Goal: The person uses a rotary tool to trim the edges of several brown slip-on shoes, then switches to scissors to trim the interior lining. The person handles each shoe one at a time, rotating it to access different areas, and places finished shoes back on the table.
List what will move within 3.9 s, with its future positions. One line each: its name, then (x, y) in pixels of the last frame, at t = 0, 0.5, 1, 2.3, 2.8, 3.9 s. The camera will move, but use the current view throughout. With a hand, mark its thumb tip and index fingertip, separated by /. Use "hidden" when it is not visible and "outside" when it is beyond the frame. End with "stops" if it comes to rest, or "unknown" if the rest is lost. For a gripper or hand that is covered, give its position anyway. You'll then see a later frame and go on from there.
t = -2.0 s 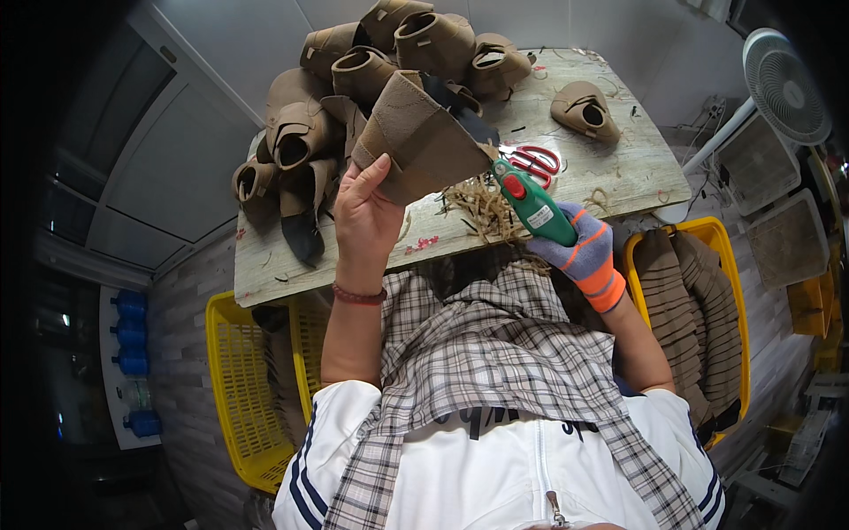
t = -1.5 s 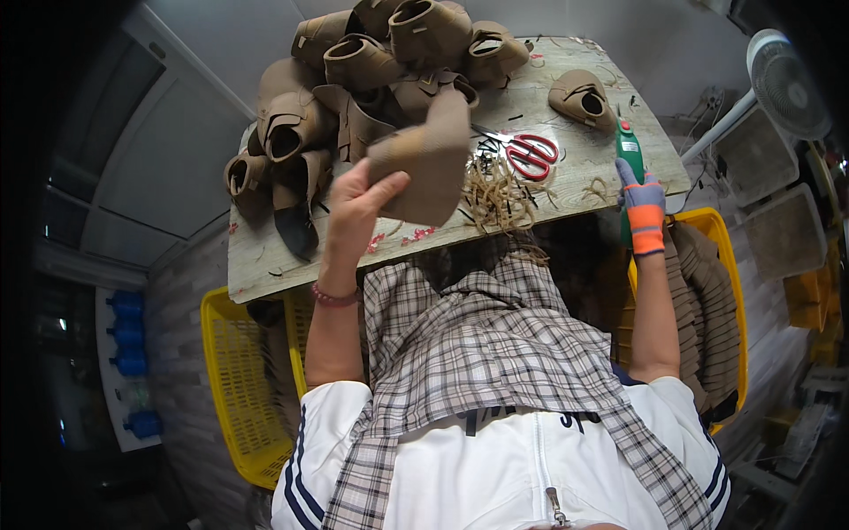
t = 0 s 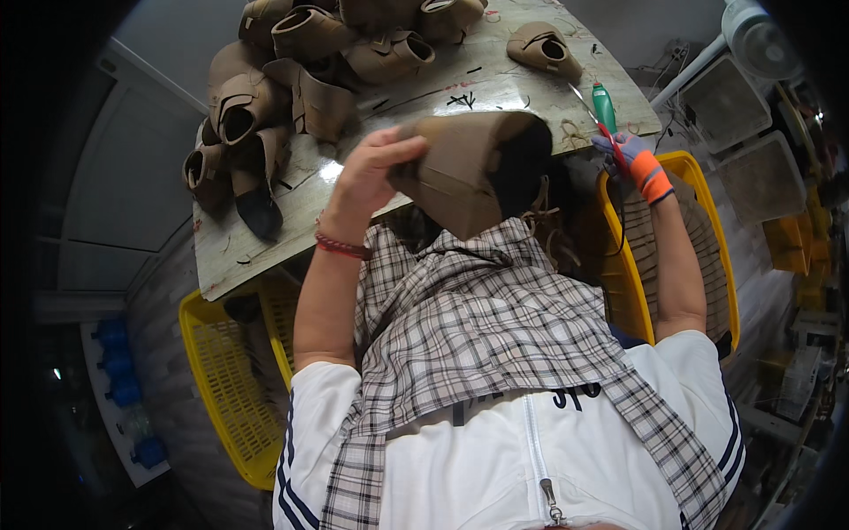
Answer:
brown shoe upper: (471, 170) (370, 263) (378, 280) stops
red-handled scissors: (602, 127) (424, 197) (395, 238) (376, 240) (379, 244) (403, 238)
left hand: (412, 140)/(435, 130) (308, 271)/(326, 260) (330, 306)/(340, 290) (337, 279)/(347, 264) (338, 276)/(350, 261) (349, 304)/(351, 300)
right hand: (592, 137)/(601, 147) (461, 203)/(456, 178) (446, 238)/(437, 216) (423, 241)/(414, 218) (416, 246)/(407, 226) (450, 250)/(441, 227)

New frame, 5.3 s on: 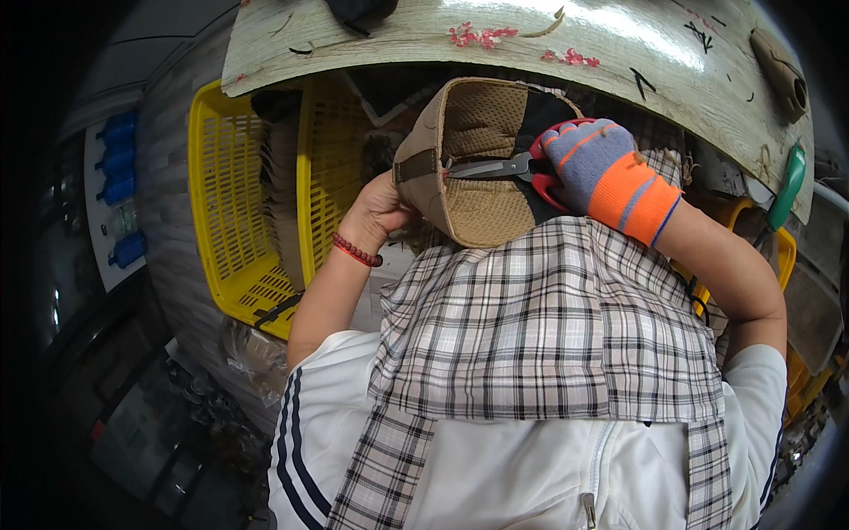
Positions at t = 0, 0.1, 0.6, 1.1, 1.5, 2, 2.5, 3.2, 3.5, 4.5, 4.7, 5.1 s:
brown shoe upper: (480, 159) (481, 159) (493, 160) (496, 162) (495, 161) (498, 163) (496, 165) (485, 163) (484, 160) (478, 147) stops
red-handled scissors: (525, 166) (530, 165) (582, 189) (586, 186) (582, 189) (587, 185) (589, 169) (540, 174) (536, 174) (529, 149) (528, 147) (536, 165)
left hand: (434, 183)/(436, 167) (435, 184)/(437, 167) (439, 180)/(441, 163) (440, 181)/(443, 164) (442, 181)/(444, 163) (440, 182)/(444, 162) (444, 187)/(447, 165) (435, 176)/(448, 168) (442, 188)/(450, 169) (426, 127)/(436, 110) stops
right hand: (543, 177)/(551, 151) (550, 173)/(558, 149) (596, 209)/(602, 181) (601, 197)/(609, 172) (599, 203)/(604, 179) (609, 199)/(618, 177) (600, 196)/(610, 175) (563, 200)/(576, 173) (554, 199)/(579, 183) (547, 164)/(583, 190) (529, 156)/(581, 186) (558, 190)/(588, 186)

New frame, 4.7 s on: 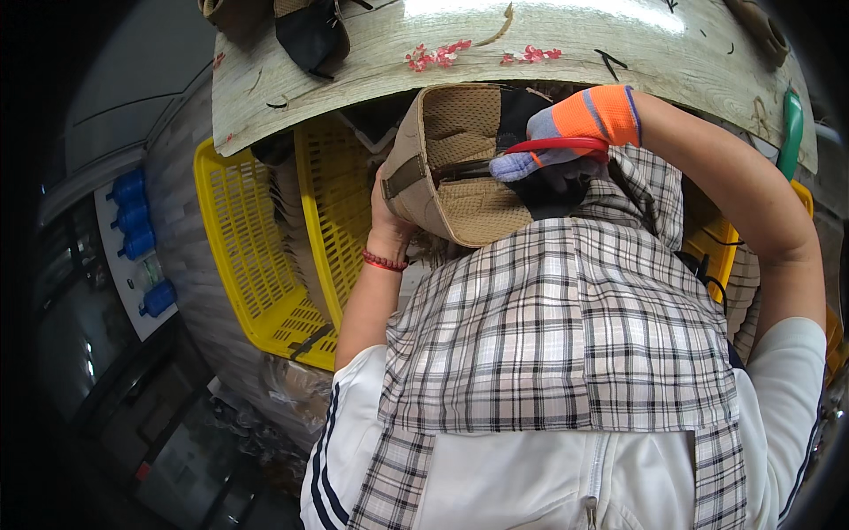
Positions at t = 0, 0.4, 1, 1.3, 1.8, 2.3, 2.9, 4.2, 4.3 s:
brown shoe upper: (464, 162) (466, 163) (461, 127) (463, 119) (462, 115) (482, 95) (658, 6) outside outside
red-handled scissors: (507, 158) (520, 172) (554, 160) (545, 142) (579, 108) (627, 77) hidden (568, 123) (566, 123)
left hand: (408, 155)/(418, 135) (410, 156)/(416, 136) (405, 125)/(411, 85) (397, 107)/(406, 73) (394, 103)/(403, 73) (372, 71)/(418, 42) (682, 3)/(709, 11) (434, 176)/(418, 145) (433, 175)/(418, 143)
right hand: (508, 167)/(569, 185) (546, 193)/(578, 183) (581, 126)/(579, 212) (572, 124)/(574, 188) (590, 136)/(595, 101) (641, 97)/(652, 82) unknown

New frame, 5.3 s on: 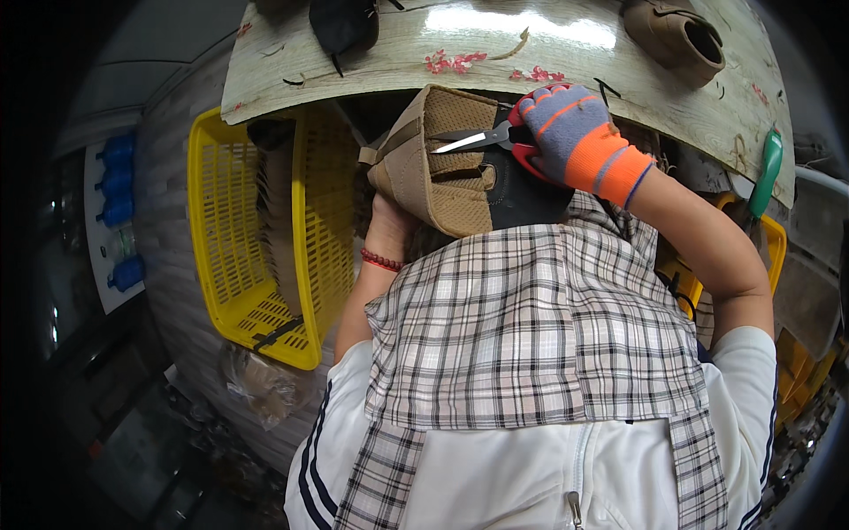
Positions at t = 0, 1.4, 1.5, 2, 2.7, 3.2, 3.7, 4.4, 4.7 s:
brown shoe upper: (451, 162) (444, 136) (439, 147) (444, 171) stops
red-handled scissors: (501, 135) (412, 197) (485, 159) (544, 186) (524, 157) (500, 171) (498, 171) (501, 167) (509, 169)
left hand: (421, 168)/(420, 146) (375, 150)/(399, 140) (381, 172)/(406, 164) (406, 198)/(415, 179) (413, 205)/(421, 186) (415, 202)/(425, 194) (413, 197)/(426, 194) stops
right hand: (527, 149)/(529, 118) (442, 207)/(439, 180) (487, 200)/(499, 161) (563, 207)/(565, 177) (547, 170)/(542, 142) (519, 175)/(519, 145) (517, 175)/(523, 149) (526, 175)/(528, 150) (530, 182)/(530, 151)

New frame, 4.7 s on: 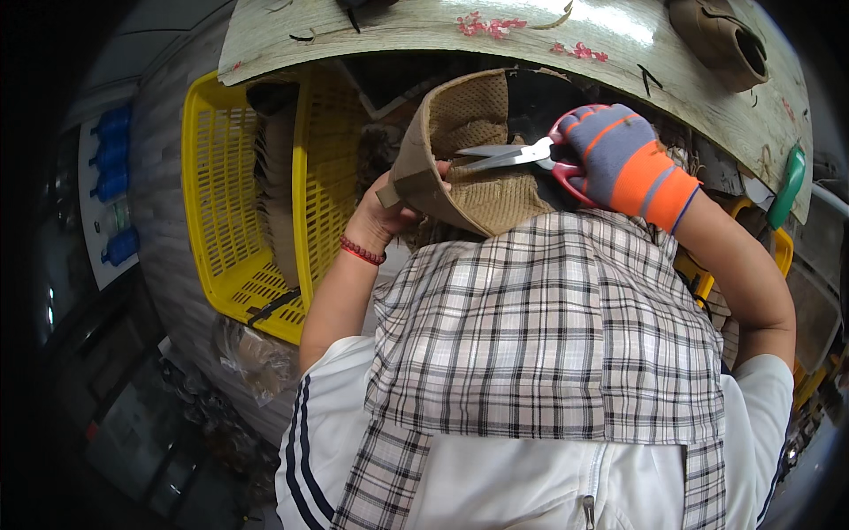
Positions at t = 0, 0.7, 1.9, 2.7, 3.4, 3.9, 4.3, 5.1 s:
brown shoe upper: (475, 151) (483, 162) (477, 160) (477, 150) (465, 137) (464, 130) (464, 119) (458, 119)
red-handled scissors: (541, 152) (558, 165) (527, 168) (578, 163) (531, 136) (531, 141) (530, 131) (518, 131)
left hand: (425, 174)/(441, 165) (447, 200)/(453, 169) (439, 193)/(443, 170) (416, 155)/(417, 132) (408, 113)/(420, 103) (405, 106)/(419, 100) (409, 87)/(417, 82) (396, 92)/(410, 77)
right hand: (563, 169)/(565, 135) (577, 183)/(580, 153) (552, 188)/(563, 159) (578, 178)/(604, 197) (529, 144)/(570, 185) (555, 164)/(571, 187) (539, 146)/(566, 178) (540, 169)/(557, 179)

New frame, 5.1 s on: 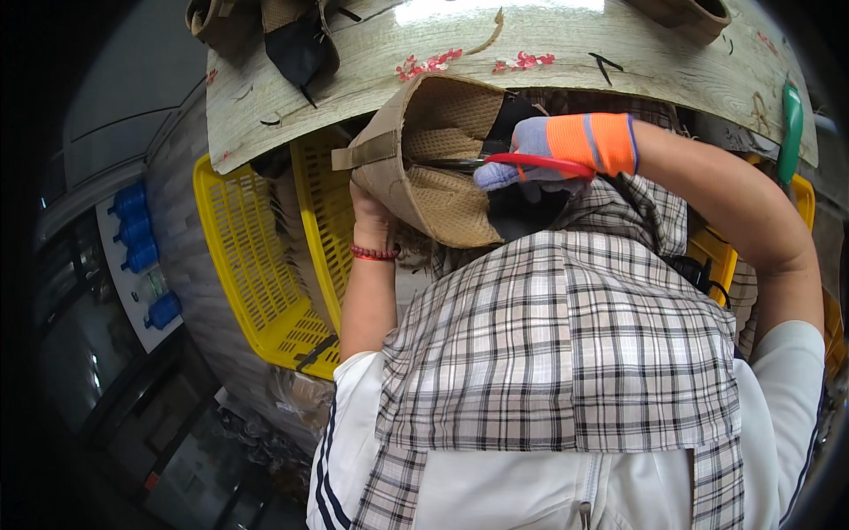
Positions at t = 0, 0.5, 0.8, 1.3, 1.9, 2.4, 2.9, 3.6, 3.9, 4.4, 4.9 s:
brown shoe upper: (435, 159) (448, 152) (468, 136) (466, 130) (457, 147) outside (698, 8) outside outside (695, 5) (720, 10)
red-handled scissors: (488, 160) (531, 172) (535, 166) (521, 157) (596, 174) (599, 165) (585, 165) (597, 165) (607, 166) (615, 159) (610, 154)
left hand: (369, 151)/(380, 131) (407, 139)/(407, 116) (403, 142)/(411, 119) (407, 137)/(412, 113) (358, 145)/(383, 121) unknown
right hand: (518, 193)/(539, 197) (538, 159)/(567, 223) (556, 133)/(556, 206) (529, 144)/(563, 200) (596, 198)/(604, 194) (602, 191)/(596, 197) (593, 191)/(580, 194) (602, 174)/(580, 214) (618, 172)/(587, 222) (626, 160)/(596, 209) (626, 159)/(595, 204)

